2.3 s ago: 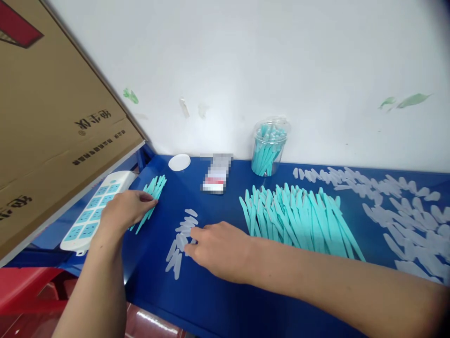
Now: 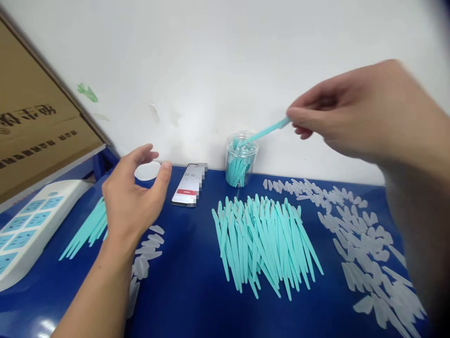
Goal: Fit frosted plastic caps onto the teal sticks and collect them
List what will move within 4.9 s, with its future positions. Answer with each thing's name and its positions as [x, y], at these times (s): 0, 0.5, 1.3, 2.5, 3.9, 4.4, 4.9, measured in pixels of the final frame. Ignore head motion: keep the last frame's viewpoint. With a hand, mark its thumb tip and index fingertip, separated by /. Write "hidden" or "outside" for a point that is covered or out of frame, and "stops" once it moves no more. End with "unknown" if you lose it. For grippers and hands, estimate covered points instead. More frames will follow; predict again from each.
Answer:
teal plastic stick: [233, 173] [236, 149] hidden hidden hidden hidden hidden
teal plastic stick: [124, 220] [124, 220] [133, 217] [232, 222] [237, 226] [264, 129] [236, 154]
frosted plastic cap: hidden hidden [155, 263] [249, 227] [254, 224] [280, 115] hidden
left hand: [169, 163]/[155, 145] [120, 189]/[111, 193] [144, 211]/[138, 217] [229, 226]/[235, 228] [237, 229]/[235, 240] [174, 172]/[165, 156] [119, 188]/[112, 195]

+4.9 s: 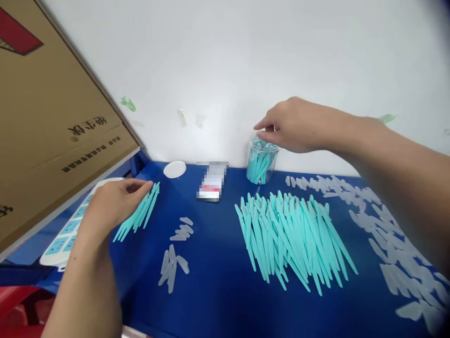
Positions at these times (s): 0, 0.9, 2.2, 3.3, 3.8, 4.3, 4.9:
teal plastic stick: [151, 206] [173, 200] [260, 212] [262, 216] [295, 148] [261, 150] hidden
frosted plastic cap: hidden hidden [288, 202] [293, 202] [334, 138] hidden hidden
left hand: [155, 183]/[149, 189] [173, 202]/[172, 206] [261, 217]/[259, 224] [265, 217]/[260, 235] [220, 177]/[213, 159] [156, 166]/[153, 165] [150, 204]/[143, 204]
right hand: [253, 134]/[255, 136] [192, 290]/[184, 282] [297, 195]/[292, 195] [302, 193]/[296, 190] [341, 133]/[334, 124] [261, 144]/[264, 149] [191, 255]/[197, 254]

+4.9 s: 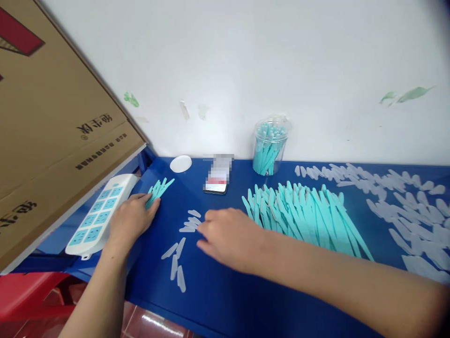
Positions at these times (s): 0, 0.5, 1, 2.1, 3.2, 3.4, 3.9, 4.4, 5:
teal plastic stick: hidden [158, 201] [175, 181] [279, 198] [273, 197] [272, 197] [275, 209] [289, 115] [264, 134]
frosted plastic cap: [181, 279] [183, 271] [265, 198] [294, 198] [306, 187] [305, 188] [295, 200] [313, 92] hidden
left hand: [159, 198]/[153, 198] [164, 199]/[162, 200] [183, 179]/[181, 179] [288, 195]/[296, 188] [282, 197]/[284, 192] [281, 197]/[282, 193] [289, 209]/[286, 201] [256, 173]/[232, 143] [239, 167]/[221, 141]
right hand: [200, 245]/[207, 244] [186, 293]/[190, 294] [264, 201]/[255, 191] [295, 203]/[284, 193] [311, 183]/[306, 187] [308, 184]/[303, 189] [292, 202]/[282, 199] [311, 84]/[307, 90] [264, 115]/[267, 122]

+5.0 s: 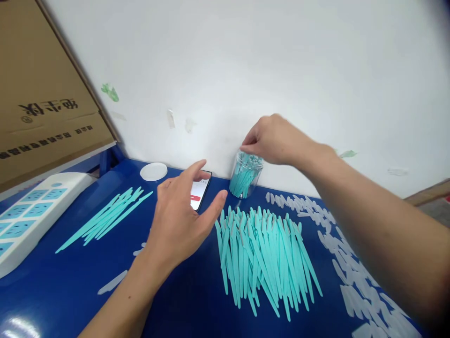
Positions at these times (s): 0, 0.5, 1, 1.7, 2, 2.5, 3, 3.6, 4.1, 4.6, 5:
teal plastic stick: [125, 215] [135, 207] [132, 218] [140, 238] [222, 224] [242, 217] [250, 226] [247, 225] [256, 219] [256, 158] hidden
frosted plastic cap: hidden hidden hidden [174, 260] [254, 234] [272, 221] [268, 228] [274, 223] [283, 222] hidden hidden
left hand: [217, 191]/[203, 162] [134, 209]/[129, 211] [134, 219]/[130, 226] [135, 246]/[130, 247] [217, 224]/[215, 225] [235, 219]/[242, 219] [245, 228]/[257, 227] [242, 228]/[248, 229] [244, 226]/[243, 203] [208, 184]/[197, 160] [129, 195]/[123, 195]
right hand: [246, 146]/[248, 152] [216, 189]/[217, 162] [124, 304]/[126, 301] [187, 261]/[183, 271] [258, 237]/[254, 238] [279, 222]/[272, 220] [269, 227]/[263, 225] [279, 225]/[274, 222] [283, 224]/[276, 216] [258, 138]/[261, 153] [239, 174]/[240, 156]

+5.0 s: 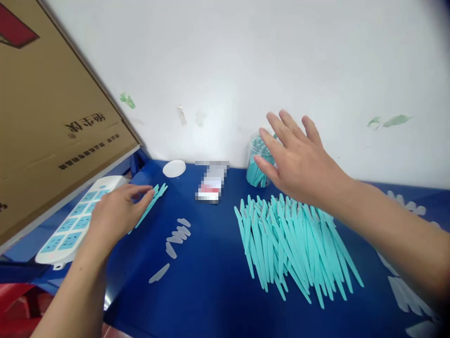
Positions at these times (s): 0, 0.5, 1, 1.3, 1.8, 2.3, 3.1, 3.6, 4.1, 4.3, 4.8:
teal plastic stick: hidden [152, 201] [179, 192] [256, 203] [256, 211] [268, 219] hidden hidden hidden hidden hidden
frosted plastic cap: [160, 273] [160, 273] [211, 234] [288, 207] [283, 214] [281, 222] hidden hidden hidden hidden hidden
teal plastic stick: hidden hidden hidden hidden hidden hidden hidden hidden hidden [145, 208] [159, 190]
left hand: [156, 189]/[152, 190] [154, 202]/[155, 204] [177, 194]/[178, 195] [258, 205]/[252, 210] [259, 212]/[257, 216] [269, 220]/[268, 226] [232, 172]/[213, 141] [208, 160]/[181, 130] [152, 205]/[149, 205] [145, 211]/[142, 212] [160, 194]/[156, 195]
right hand: [255, 160]/[255, 140] [178, 260]/[175, 262] [214, 243]/[208, 243] [294, 216]/[282, 209] [293, 220]/[282, 210] [290, 229]/[280, 217] unknown

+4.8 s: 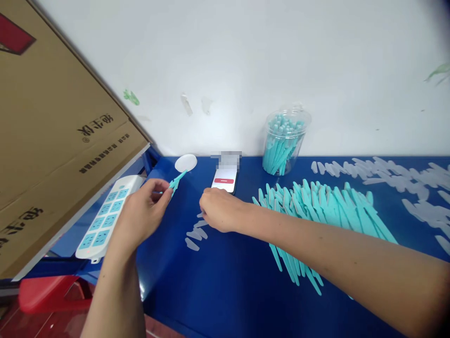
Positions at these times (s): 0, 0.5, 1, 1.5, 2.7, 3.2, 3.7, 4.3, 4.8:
teal plastic stick: [172, 186] [255, 180] [281, 194] [297, 197] hidden [273, 120] hidden hidden hidden
frosted plastic cap: [201, 215] [299, 192] [323, 195] [322, 193] hidden hidden hidden hidden hidden
teal plastic stick: hidden hidden hidden hidden hidden hidden [166, 198] [188, 186] [271, 186]
frosted plastic cap: hidden hidden hidden hidden hidden [202, 223] [202, 223] [210, 208] [329, 190]
left hand: [173, 190]/[170, 191] [257, 179]/[254, 182] [278, 197]/[283, 199] [291, 204]/[305, 198] [239, 155]/[224, 132] [214, 148]/[194, 133] [172, 199]/[168, 201] [187, 189]/[188, 195] [262, 189]/[263, 190]
right hand: [209, 216]/[206, 218] [307, 194]/[301, 189] [323, 202]/[318, 199] [325, 204]/[323, 195] unknown

